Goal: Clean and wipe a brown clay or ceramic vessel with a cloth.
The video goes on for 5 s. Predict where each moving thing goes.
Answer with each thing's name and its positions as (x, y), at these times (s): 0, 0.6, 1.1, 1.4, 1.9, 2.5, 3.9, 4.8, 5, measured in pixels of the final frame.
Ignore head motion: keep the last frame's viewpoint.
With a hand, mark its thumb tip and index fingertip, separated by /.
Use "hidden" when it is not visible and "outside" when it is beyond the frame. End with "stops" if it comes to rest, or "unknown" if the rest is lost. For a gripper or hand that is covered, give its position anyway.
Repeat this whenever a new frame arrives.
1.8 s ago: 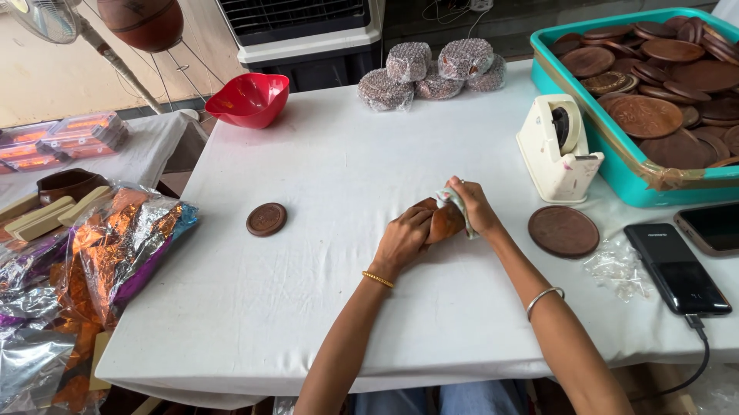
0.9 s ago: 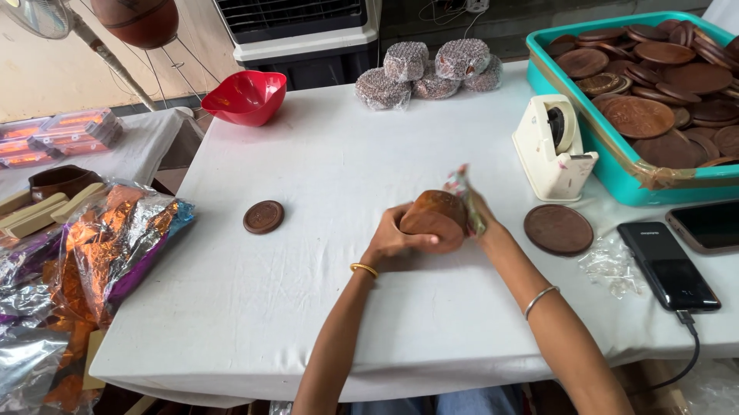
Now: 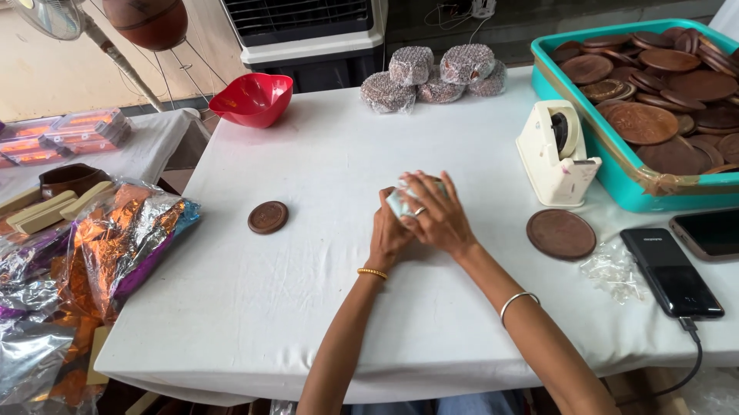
small brown clay bowl: (410, 219) (436, 222) (419, 221) (435, 228) (409, 218) (406, 215) (418, 225) (417, 221) (419, 216)
floral patterned cloth: (403, 202) (468, 195) (429, 224) (454, 218) (421, 229) (427, 215) (436, 214) (423, 208) (431, 198)
left hand: (418, 211)/(403, 192) (430, 229)/(424, 211) (418, 222)/(409, 205) (430, 235)/(429, 214) (415, 221)/(403, 205) (427, 228)/(405, 199) (411, 229)/(410, 222) (424, 223)/(411, 188) (426, 221)/(417, 206)
right hand: (400, 218)/(401, 196) (470, 171)/(463, 196) (414, 210)/(429, 205) (442, 184)/(449, 208) (406, 219)/(423, 214) (430, 190)/(430, 186) (433, 185)/(427, 203) (410, 211)/(415, 189) (419, 197)/(423, 186)

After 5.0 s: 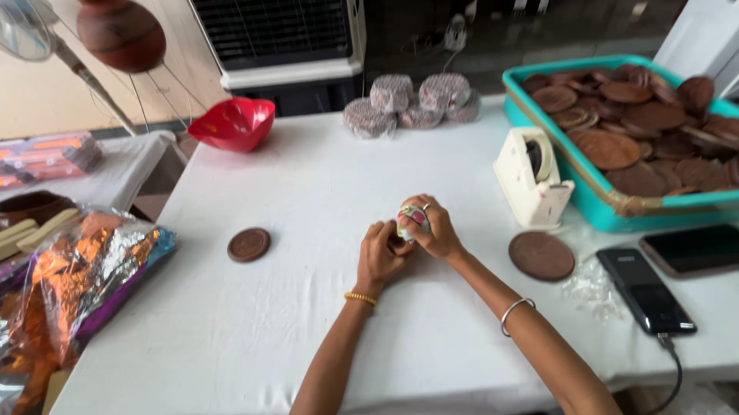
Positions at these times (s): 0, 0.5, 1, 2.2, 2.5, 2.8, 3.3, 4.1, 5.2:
small brown clay bowl: (401, 239) (399, 230) (392, 224) (393, 219) (394, 223) (395, 228) (393, 228) (405, 222) (391, 218)
floral patterned cloth: (412, 221) (416, 211) (406, 204) (413, 199) (406, 199) (396, 202) (391, 213) (427, 187) (412, 205)
left hand: (408, 243)/(399, 229) (399, 255)/(399, 231) (403, 237)/(397, 235) (403, 233)/(395, 231) (402, 238)/(389, 246) (418, 248)/(406, 232) (406, 255)/(400, 233) (409, 256)/(401, 249) (404, 249)/(400, 241)
right hand: (401, 220)/(404, 209) (428, 205)/(414, 201) (419, 213)/(409, 200) (420, 217)/(418, 194) (412, 223)/(406, 201) (418, 220)/(409, 200) (393, 238)/(394, 212) (431, 209)/(429, 181) (412, 221)/(410, 196)

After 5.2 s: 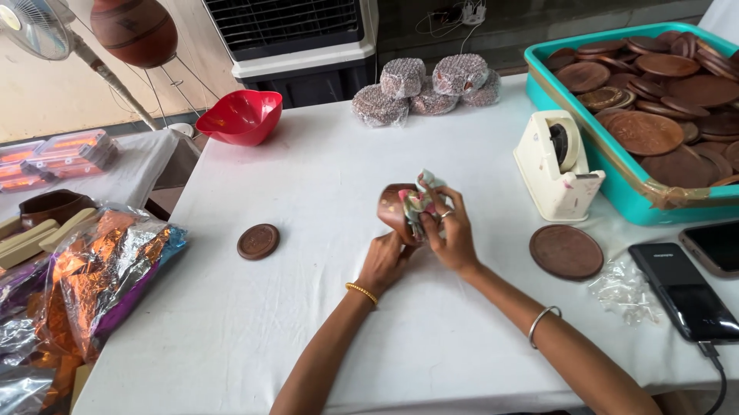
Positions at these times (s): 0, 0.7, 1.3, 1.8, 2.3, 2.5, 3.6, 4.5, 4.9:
small brown clay bowl: (401, 213) (386, 205) (427, 228) (385, 209) (428, 240) (433, 240) (436, 243) (428, 237) (416, 227)
floral patterned cloth: (420, 202) (402, 211) (439, 202) (398, 220) (434, 216) (443, 216) (442, 215) (430, 216) (435, 220)
left hand: (414, 246)/(410, 238) (405, 241)/(401, 228) (413, 254)/(415, 248) (404, 248)/(403, 228) (416, 262)/(422, 254) (426, 270)/(424, 256) (431, 261)/(430, 250) (425, 253)/(426, 242) (424, 247)/(418, 240)
right hand: (421, 218)/(418, 192) (412, 228)/(401, 204) (453, 194)/(440, 212) (405, 239)/(404, 206) (432, 206)/(419, 200) (441, 199)/(423, 205) (433, 211)/(422, 209) (416, 225)/(417, 196) (430, 209)/(424, 195)

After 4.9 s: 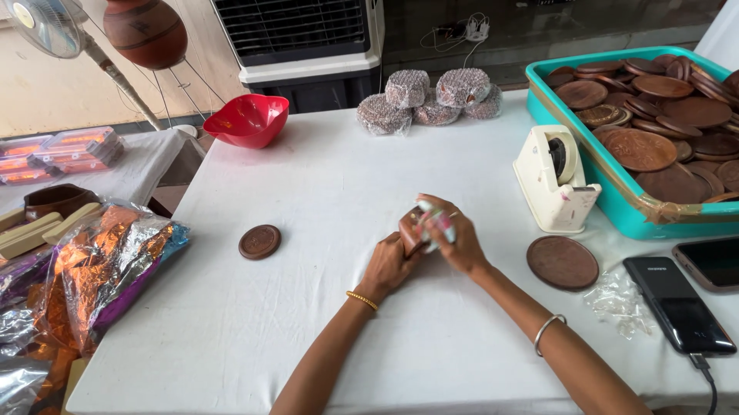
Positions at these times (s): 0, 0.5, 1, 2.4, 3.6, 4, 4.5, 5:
small brown clay bowl: (416, 232) (421, 243) (425, 243) (403, 232) (415, 243) (422, 242) (402, 241) (421, 243)
floral patterned cloth: (435, 225) (427, 241) (446, 230) (430, 228) (421, 241) (443, 225) (413, 224) (430, 240)
left hand: (422, 251)/(417, 244) (422, 262)/(425, 248) (424, 254)/(422, 212) (414, 242)/(388, 222) (416, 251)/(408, 234) (417, 251)/(414, 225) (411, 249)/(404, 225) (418, 253)/(414, 234)
right hand: (431, 213)/(425, 200) (413, 243)/(414, 223) (438, 213)/(439, 231) (439, 211)/(428, 200) (411, 237)/(417, 224) (434, 206)/(447, 197) (393, 249)/(389, 223) (420, 232)/(428, 226)

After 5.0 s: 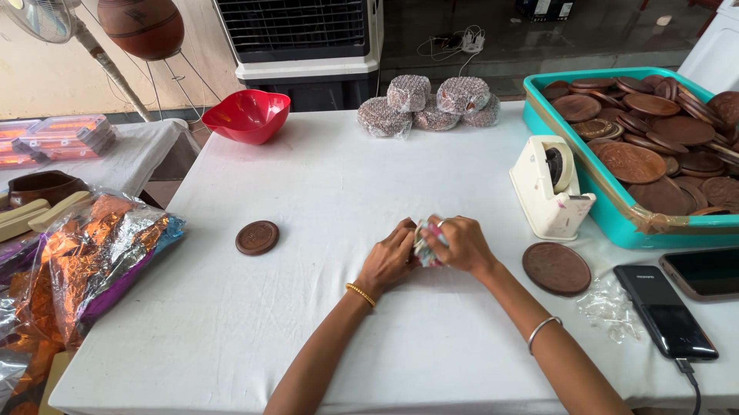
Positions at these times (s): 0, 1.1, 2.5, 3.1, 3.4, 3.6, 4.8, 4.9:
small brown clay bowl: (420, 246) (419, 242) (417, 242) (431, 252) (439, 248) (416, 238) (403, 240) (409, 243)
floral patterned cloth: (430, 242) (429, 223) (426, 235) (446, 243) (448, 235) (423, 223) (404, 239) (410, 242)
left hand: (417, 255)/(414, 236) (418, 251)/(414, 228) (424, 257)/(412, 231) (444, 269)/(427, 224) (447, 268)/(432, 225) (429, 248)/(407, 212) (412, 250)/(405, 212) (418, 255)/(413, 215)
right hand: (420, 234)/(428, 229) (430, 229)/(434, 229) (426, 249)/(421, 226) (431, 232)/(442, 242) (436, 216)/(440, 232) (431, 217)/(424, 211) (409, 252)/(407, 228) (413, 250)/(415, 233)

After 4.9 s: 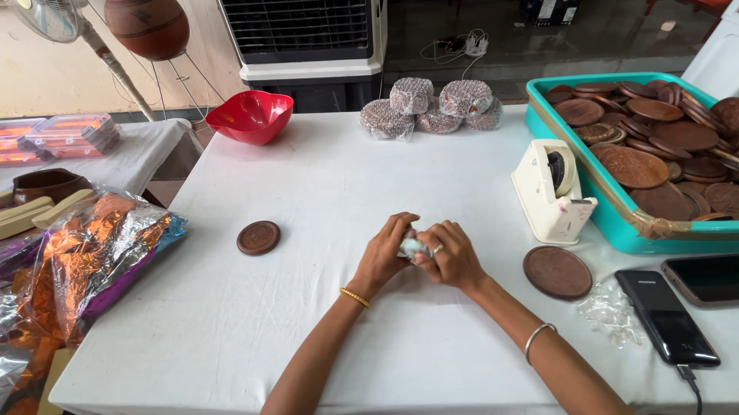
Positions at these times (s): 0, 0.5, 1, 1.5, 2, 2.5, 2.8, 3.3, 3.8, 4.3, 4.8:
small brown clay bowl: (410, 247) (413, 242) (427, 251) (407, 238) (423, 246) (405, 240) (409, 252) (410, 250) (415, 252) (416, 243) (430, 251)
floral patterned cloth: (411, 246) (423, 239) (438, 240) (417, 230) (448, 253) (431, 232) (426, 252) (422, 231) (439, 247) (443, 244) (457, 241)
left hand: (419, 259)/(415, 218) (425, 259)/(415, 215) (431, 265)/(427, 219) (417, 256)/(401, 212) (428, 263)/(425, 223) (423, 258)/(401, 221) (425, 267)/(409, 233) (427, 265)/(402, 246) (418, 263)/(412, 239) (423, 259)/(404, 236) (431, 272)/(424, 245)
right hand: (414, 254)/(416, 237) (434, 227)/(425, 230) (432, 232)/(433, 240) (420, 249)/(414, 226) (439, 220)/(441, 243) (441, 234)/(435, 216) (426, 234)/(429, 239) (437, 224)/(432, 216) (424, 232)/(424, 237) (447, 223)/(430, 226) (456, 209)/(446, 231)

